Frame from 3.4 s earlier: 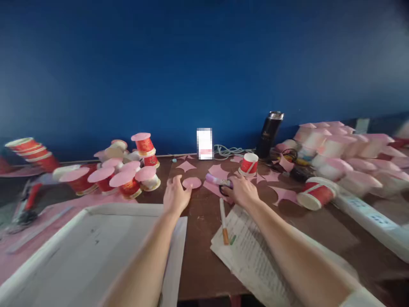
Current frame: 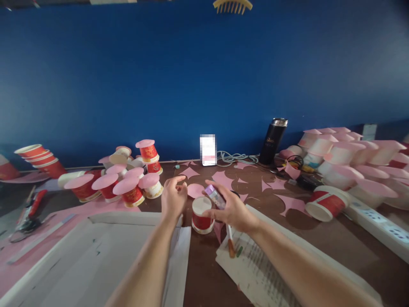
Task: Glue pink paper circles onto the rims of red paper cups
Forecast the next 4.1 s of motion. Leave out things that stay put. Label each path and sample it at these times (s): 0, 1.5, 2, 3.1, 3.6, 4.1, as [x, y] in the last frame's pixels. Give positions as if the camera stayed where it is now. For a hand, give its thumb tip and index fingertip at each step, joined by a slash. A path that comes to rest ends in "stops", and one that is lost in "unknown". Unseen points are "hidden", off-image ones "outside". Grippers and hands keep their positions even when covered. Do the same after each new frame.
purple and white glue stick: [215, 197] [230, 185] [229, 182] [221, 188] [220, 190] [219, 185]
purple glue stick cap: hidden [183, 179] [181, 191] stops
left hand: [183, 184]/[184, 177] [184, 183]/[181, 181] [183, 187]/[176, 184] [211, 224]/[210, 205] stops
right hand: [206, 212]/[207, 182] [234, 176]/[231, 174] [235, 174]/[233, 179] [219, 192]/[222, 180] [217, 196]/[217, 184] [214, 191]/[216, 177]

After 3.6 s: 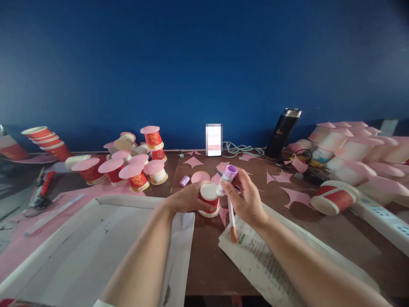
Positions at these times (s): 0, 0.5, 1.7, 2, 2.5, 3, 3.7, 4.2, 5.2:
purple and white glue stick: [227, 178] [226, 173] [215, 173] [216, 173] [222, 170] [216, 172] [219, 170] [224, 168] [232, 167]
red paper cup: [209, 200] [209, 199] [210, 188] stops
left hand: [215, 210]/[214, 193] [217, 210]/[216, 191] [217, 193]/[215, 181] [218, 194]/[216, 180] [219, 194]/[214, 180] [218, 194]/[215, 181] [216, 192]/[212, 178] stops
right hand: [224, 184]/[224, 172] [221, 179]/[223, 166] [211, 177]/[208, 164] [213, 178]/[212, 161] [218, 174]/[219, 157] [213, 176]/[211, 162] [216, 176]/[216, 164] [220, 174]/[222, 161] [227, 172]/[231, 161]

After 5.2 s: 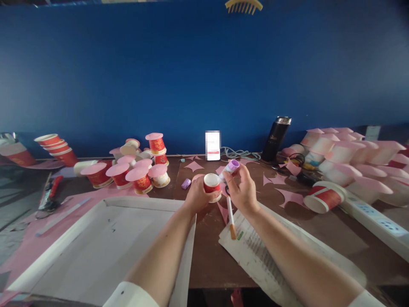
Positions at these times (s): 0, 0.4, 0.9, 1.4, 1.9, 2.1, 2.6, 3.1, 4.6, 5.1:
purple and white glue stick: [230, 169] [220, 173] [221, 169] [218, 170] [219, 169] [216, 173] [230, 166] [217, 170] [219, 168] [220, 172]
right hand: [225, 173]/[229, 163] [217, 179]/[218, 167] [218, 175]/[218, 163] [216, 176]/[216, 164] [217, 175]/[218, 164] [215, 176]/[214, 166] [229, 168]/[231, 159] [215, 175]/[216, 164] [217, 172]/[217, 161] [218, 176]/[219, 164]

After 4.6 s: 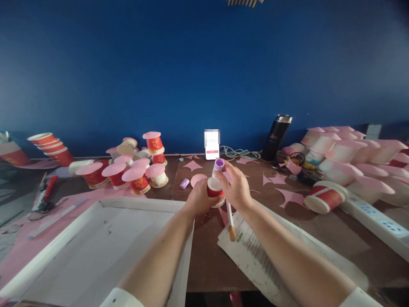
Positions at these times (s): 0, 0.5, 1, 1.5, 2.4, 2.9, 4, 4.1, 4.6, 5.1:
purple and white glue stick: [218, 168] [219, 172] [220, 171] [219, 173] [217, 172] [231, 167] [223, 170] [217, 173] stops
right hand: [216, 172]/[216, 161] [217, 176]/[218, 164] [218, 174]/[218, 165] [218, 176]/[220, 167] [215, 177]/[215, 168] [229, 169]/[230, 162] [222, 174]/[221, 166] [217, 177]/[216, 168] [217, 176]/[217, 168] [218, 176]/[220, 166]

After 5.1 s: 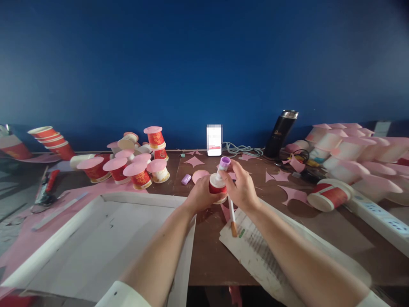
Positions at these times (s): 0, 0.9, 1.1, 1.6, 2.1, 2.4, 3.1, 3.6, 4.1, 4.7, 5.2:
purple and white glue stick: [222, 168] [229, 164] [233, 164] [230, 165] [223, 168] [245, 158] [240, 163] [247, 165] [244, 165] [236, 169] [243, 165]
purple glue stick cap: [186, 179] [186, 179] [186, 179] [186, 179] [186, 179] [186, 179] [188, 177] [198, 169] [204, 174] [207, 182] [200, 176]
left hand: [224, 193]/[218, 183] [225, 194]/[219, 183] [226, 194]/[219, 182] [225, 195]/[220, 184] [227, 195]/[222, 183] [228, 198]/[214, 168] [189, 179]/[186, 173] [202, 171]/[198, 161] [207, 175]/[207, 167] [209, 183]/[214, 177] [204, 175]/[202, 162]
right hand: [221, 172]/[223, 162] [227, 169]/[229, 160] [230, 167]/[234, 158] [227, 170]/[231, 159] [222, 171]/[223, 162] [249, 157]/[247, 159] [248, 161]/[246, 166] [250, 158]/[240, 158] [248, 157]/[243, 167] [235, 161]/[233, 167] [244, 157]/[241, 166]

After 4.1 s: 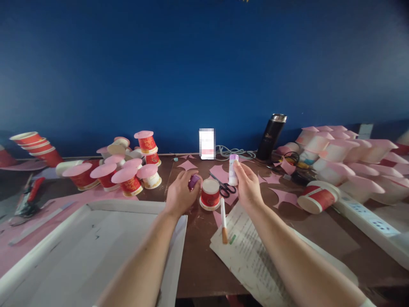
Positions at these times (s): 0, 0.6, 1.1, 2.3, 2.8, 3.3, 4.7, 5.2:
purple and white glue stick: [233, 170] [225, 174] [232, 170] [224, 170] [224, 171] [221, 172] [250, 171] [248, 166]
purple glue stick cap: [194, 180] [197, 188] [190, 181] [205, 181] [204, 181] [203, 181] [240, 172] [239, 167]
left hand: [197, 181]/[198, 172] [200, 188]/[205, 182] [194, 181]/[192, 167] [210, 187]/[208, 176] [210, 186]/[208, 176] [210, 186]/[207, 176] [195, 176]/[194, 167] [201, 179]/[200, 176]
right hand: [236, 162]/[233, 172] [224, 166]/[222, 171] [232, 162]/[231, 170] [229, 168]/[226, 164] [229, 169]/[226, 169] [225, 172]/[226, 170] [251, 164]/[255, 169] unknown

